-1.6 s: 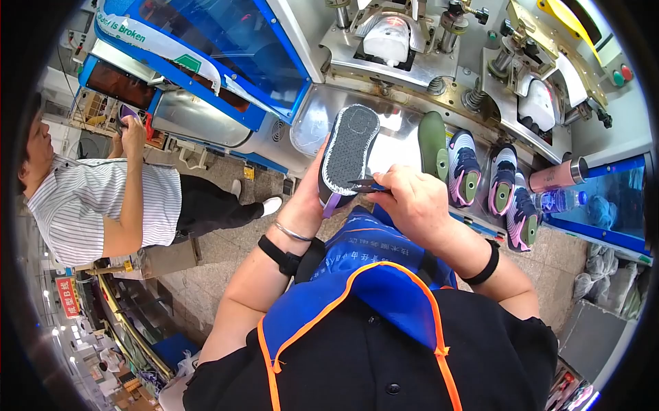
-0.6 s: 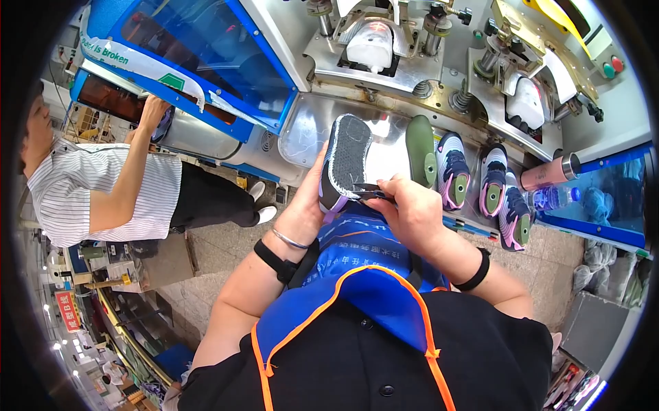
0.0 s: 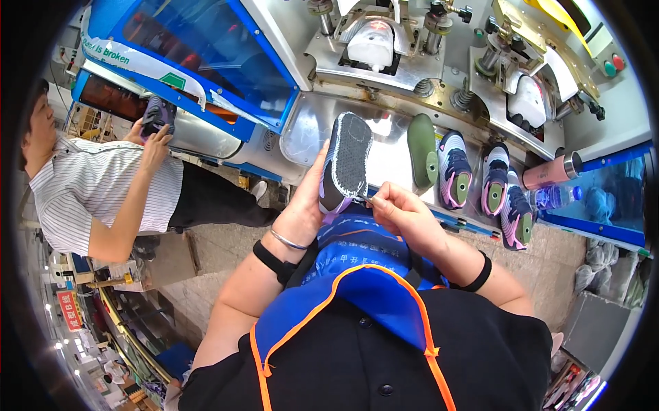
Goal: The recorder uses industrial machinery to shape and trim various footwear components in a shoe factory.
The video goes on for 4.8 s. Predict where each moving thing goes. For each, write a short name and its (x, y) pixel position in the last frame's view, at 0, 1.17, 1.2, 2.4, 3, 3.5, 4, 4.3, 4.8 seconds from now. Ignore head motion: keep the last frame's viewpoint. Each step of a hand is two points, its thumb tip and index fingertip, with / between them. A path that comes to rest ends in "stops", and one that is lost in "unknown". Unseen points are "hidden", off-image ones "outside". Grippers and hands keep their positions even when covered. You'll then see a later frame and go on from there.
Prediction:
black and purple shoe upper: (346, 162) (349, 169) (348, 169) (350, 169) (336, 162) (344, 169) (351, 176) (347, 175) (336, 161)
black thread snips: (375, 197) (375, 193) (375, 193) (374, 193) (393, 182) (378, 192) (368, 198) (373, 203) (372, 186)
left hand: (326, 140)/(355, 144) (338, 149)/(363, 144) (339, 150)/(363, 145) (339, 145)/(364, 149) (315, 142)/(344, 154) (330, 146)/(359, 145) (334, 153)/(363, 154) (335, 151)/(361, 149) (315, 143)/(346, 142)
right hand: (378, 199)/(378, 206) (376, 202)/(389, 186) (377, 201)/(389, 186) (368, 202)/(380, 192) (391, 188)/(405, 174) (378, 204)/(389, 186) (365, 207)/(375, 192) (383, 210)/(390, 200) (358, 195)/(361, 170)

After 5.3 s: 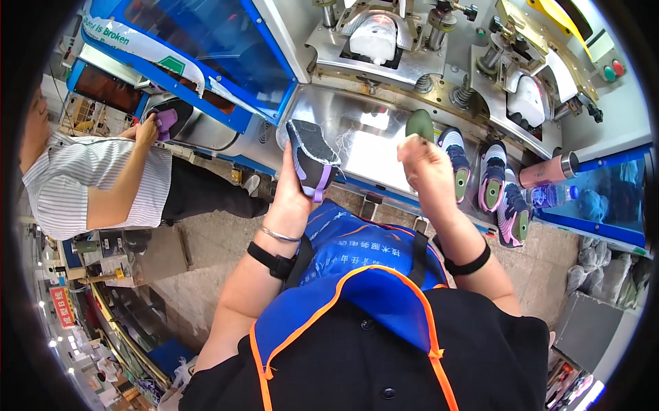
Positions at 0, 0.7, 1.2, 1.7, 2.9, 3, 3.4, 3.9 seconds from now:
black and purple shoe upper: (312, 159) (322, 162) (332, 161) (348, 164) (330, 157) stops
black thread snips: (372, 177) (372, 174) (365, 180) (394, 162) (387, 168) (394, 162) (352, 197) (384, 165)
left hand: (287, 137)/(314, 143) (299, 141)/(328, 152) (310, 135)/(343, 143) (328, 141)/(357, 143) (307, 135)/(336, 136) (307, 134)/(335, 135) (305, 140)/(331, 141) (311, 139)/(333, 141)
right hand: (405, 141)/(399, 156) (367, 189)/(372, 162) (368, 192)/(370, 168) (383, 168)/(391, 150) (370, 169)/(373, 162) (376, 166)/(380, 155) (366, 181)/(359, 172) (376, 176)/(383, 154)

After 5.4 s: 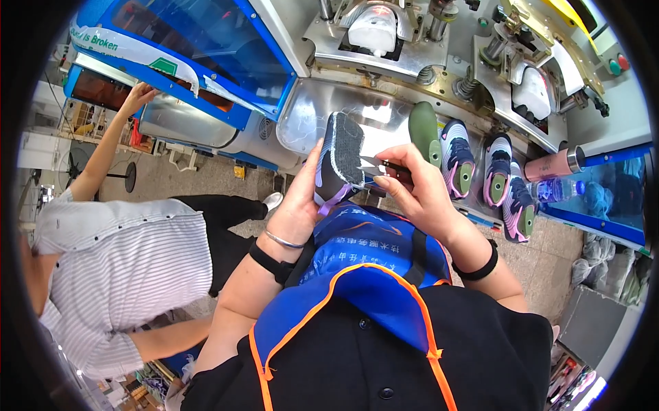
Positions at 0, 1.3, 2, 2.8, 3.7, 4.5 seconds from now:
black thread snips: (384, 170) (381, 181) (380, 185) (378, 185) (392, 157) (372, 186)
right hand: (378, 180)/(384, 153) (382, 190)/(390, 174) (391, 193)/(399, 179) (388, 198)/(394, 181) (378, 165)/(377, 172) (374, 196)/(382, 177)

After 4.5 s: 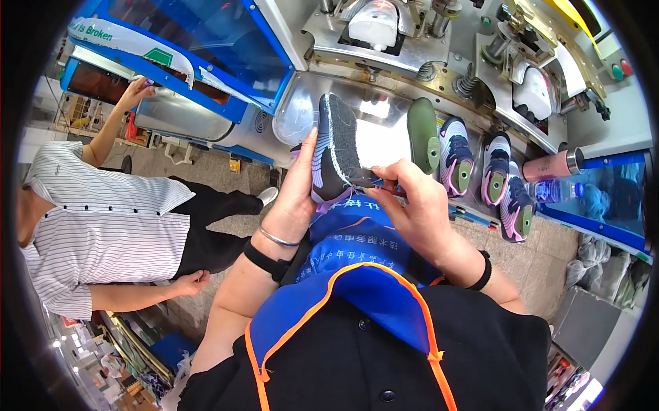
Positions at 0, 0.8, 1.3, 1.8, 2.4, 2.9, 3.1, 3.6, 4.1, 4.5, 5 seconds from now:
black thread snips: (371, 182) (445, 123) (383, 170) (495, 144) (437, 144) (358, 184) (360, 184) (356, 183) (368, 189) (373, 180) (407, 150)
left hand: (314, 128)/(341, 129) (312, 127)/(339, 125) (321, 127)/(346, 131) (304, 128)/(327, 130) (311, 131)/(335, 131) (307, 128)/(335, 128) (306, 128)/(334, 128) (309, 129)/(338, 130) (306, 130)/(336, 127) (310, 132)/(342, 130) (309, 133)/(335, 136)
right hand: (372, 192)/(381, 173) (418, 144)/(424, 132) (366, 175)/(369, 174) (464, 142)/(456, 135) (416, 147)/(431, 137) (365, 201)/(373, 178) (365, 199)/(375, 178) (358, 196)/(365, 183) (359, 198)/(366, 165) (349, 190)/(352, 175) (379, 177)/(380, 173)

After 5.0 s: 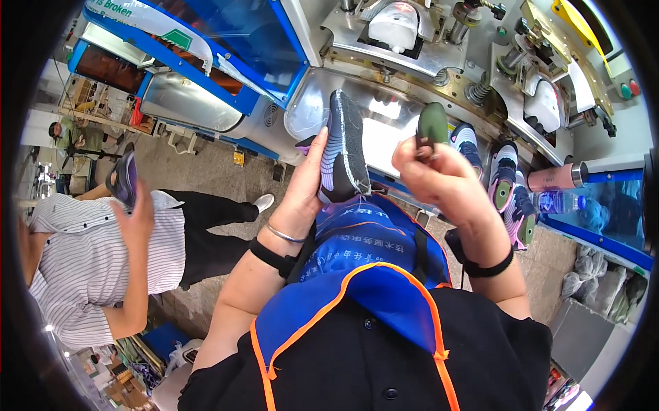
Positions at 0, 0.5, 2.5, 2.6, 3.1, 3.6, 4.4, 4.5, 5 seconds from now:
black and purple shoe upper: (342, 147) (342, 146) (304, 159) (310, 151) (262, 186) (282, 146) (271, 169) (256, 171) (277, 176)
black thread snips: (425, 150) (381, 175) (435, 111) (359, 141) (585, 130) (343, 120) (328, 113) (385, 88) (360, 85)
left hand: (324, 128)/(349, 132) (330, 129)/(351, 134) (296, 156)/(289, 146) (307, 153)/(290, 138) (249, 178)/(253, 174) (283, 156)/(252, 141) (253, 160)/(267, 157) (238, 165)/(257, 164) (251, 168)/(273, 169)
right hand: (396, 175)/(397, 171) (366, 187)/(369, 176) (409, 119)/(399, 112) (344, 148)/(332, 142) (585, 108)/(569, 100) (329, 133)/(322, 154) (316, 129)/(315, 138) (367, 98)/(365, 100) (340, 85)/(328, 92)

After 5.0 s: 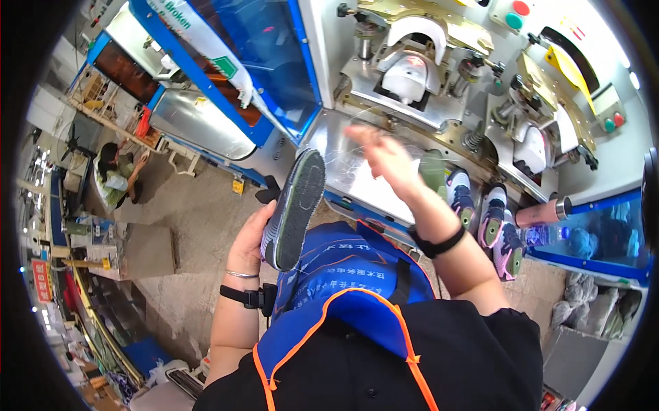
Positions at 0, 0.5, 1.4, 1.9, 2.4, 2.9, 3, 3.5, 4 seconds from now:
black and purple shoe upper: (293, 210) (245, 214) (247, 215) (230, 209) (297, 176) (311, 115) (314, 114) (287, 91) (318, 92)
black thread snips: (379, 135) (450, 122) (586, 116) (386, 109) (365, 132) (372, 133) (352, 131) (397, 156) (368, 134)
green shoe last: (295, 190) (237, 202) (236, 204) (218, 201) (283, 160) (307, 92) (309, 96) (287, 65) (318, 77)
left hand: (271, 199)/(290, 203) (230, 213)/(247, 207) (233, 216)/(247, 214) (214, 214)/(233, 207) (259, 170)/(293, 164) (284, 96)/(312, 102) (290, 98)/(316, 103) (260, 79)/(287, 80) (297, 70)/(318, 81)
right hand: (362, 134)/(348, 137) (531, 116)/(519, 112) (571, 88)/(560, 87) (377, 118)/(374, 127) (366, 139)/(381, 141) (361, 129)/(343, 124) (340, 143)/(323, 146) (411, 160)/(407, 148) (370, 147)/(385, 133)

